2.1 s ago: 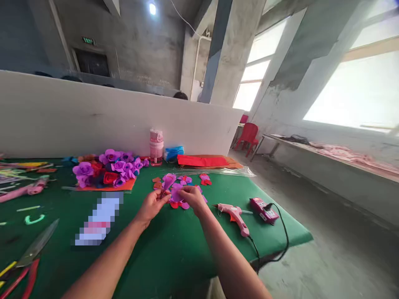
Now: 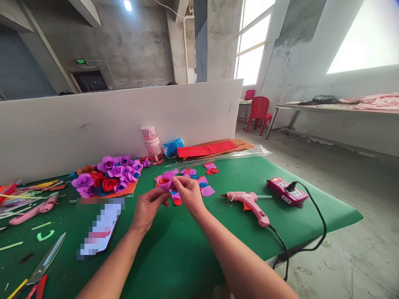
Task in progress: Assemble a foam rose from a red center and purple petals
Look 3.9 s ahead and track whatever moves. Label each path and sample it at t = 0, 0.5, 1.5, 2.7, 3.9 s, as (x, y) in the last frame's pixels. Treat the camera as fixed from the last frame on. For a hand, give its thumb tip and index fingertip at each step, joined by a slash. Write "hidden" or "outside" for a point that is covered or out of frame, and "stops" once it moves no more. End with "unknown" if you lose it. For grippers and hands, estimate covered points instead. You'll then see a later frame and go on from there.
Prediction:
left hand: (170, 193)/(169, 194) (169, 193)/(168, 193) (168, 193)/(167, 195) (166, 192)/(166, 192) (159, 190)/(159, 189)
right hand: (172, 178)/(167, 186) (171, 178)/(166, 187) (170, 178)/(163, 187) (165, 189)/(163, 186) (160, 194)/(163, 188)

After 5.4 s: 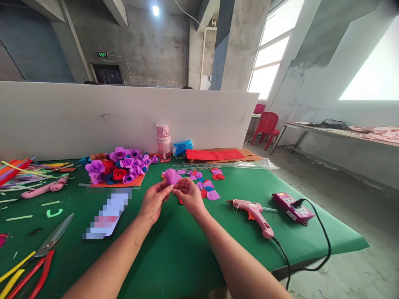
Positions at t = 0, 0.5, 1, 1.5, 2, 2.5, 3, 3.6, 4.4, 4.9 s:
pink hot glue gun: (254, 211) (254, 211) (254, 211) (254, 211) (254, 211) (254, 211) (252, 212) (228, 213) (202, 187) (200, 187)
left hand: (175, 186)/(173, 185) (174, 185)/(172, 183) (173, 184)/(168, 183) (173, 184)/(170, 182) (177, 187)/(172, 185) (177, 189)/(172, 184) (176, 194)/(173, 188) (174, 192)/(170, 187) stops
right hand: (172, 189)/(178, 183) (175, 187)/(172, 181) (174, 193)/(168, 180) (177, 183)/(175, 181) (177, 182)/(178, 185) (195, 186)/(193, 186) (257, 221)/(266, 227) (228, 218)/(230, 222) (195, 199)/(200, 202) (195, 198)/(199, 202)

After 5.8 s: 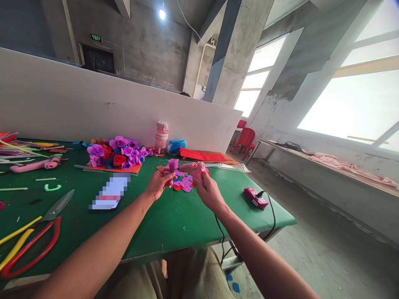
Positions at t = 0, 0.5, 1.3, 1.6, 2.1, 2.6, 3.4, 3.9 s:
pink hot glue gun: (196, 170) (196, 171) (196, 171) (196, 171) (198, 171) (192, 173) stops
right hand: (194, 178)/(196, 181) (194, 178)/(194, 180) (194, 178)/(194, 179) (194, 178)/(193, 178) (196, 179)/(195, 179) (191, 182)/(190, 172) (189, 182)/(188, 176) (189, 182)/(188, 170)

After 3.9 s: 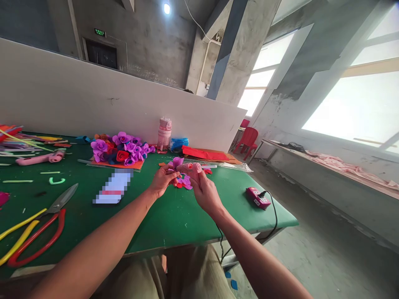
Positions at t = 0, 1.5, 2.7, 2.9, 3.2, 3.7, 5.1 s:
pink hot glue gun: (193, 171) (228, 189) (229, 196) stops
left hand: (181, 173)/(176, 170) (181, 172)/(177, 169) (182, 172)/(177, 169) (182, 172)/(178, 169) (182, 172)/(178, 169) (182, 172)/(175, 169) (173, 163)/(173, 163)
right hand: (192, 179)/(191, 168) (226, 193)/(232, 196) (194, 165)/(181, 168) (195, 165)/(181, 169) (196, 165)/(182, 169) (187, 168)/(177, 168) (178, 173)/(176, 176)

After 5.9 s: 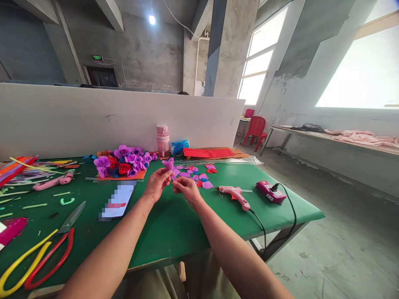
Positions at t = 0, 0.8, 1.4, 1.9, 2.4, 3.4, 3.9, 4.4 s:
purple foam rose with red center: (169, 165) (173, 163) (173, 239) (189, 298) (179, 284) outside outside outside
left hand: (172, 172)/(170, 172) (180, 175)/(177, 172) (174, 260)/(175, 254) (176, 296)/(179, 279) outside/(182, 288) outside outside outside
right hand: (173, 181)/(175, 184) (175, 178)/(176, 181) (209, 249)/(204, 253) (228, 277)/(206, 298) (222, 292)/outside outside outside outside

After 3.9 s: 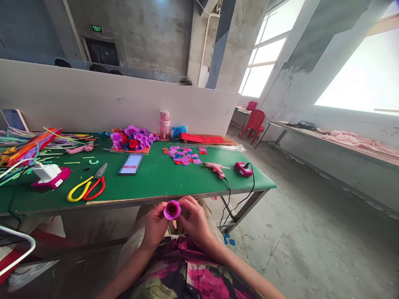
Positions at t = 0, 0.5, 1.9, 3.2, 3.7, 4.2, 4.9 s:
purple foam rose with red center: (172, 210) (173, 204) (179, 210) (178, 203) (179, 206) (179, 204) (177, 204)
left hand: (176, 210)/(176, 210) (178, 210)/(177, 208) (180, 216)/(181, 223) (175, 210)/(177, 206) stops
right hand: (174, 211)/(173, 210) (175, 212)/(174, 208) (182, 199)/(177, 206) (185, 196)/(181, 206) stops

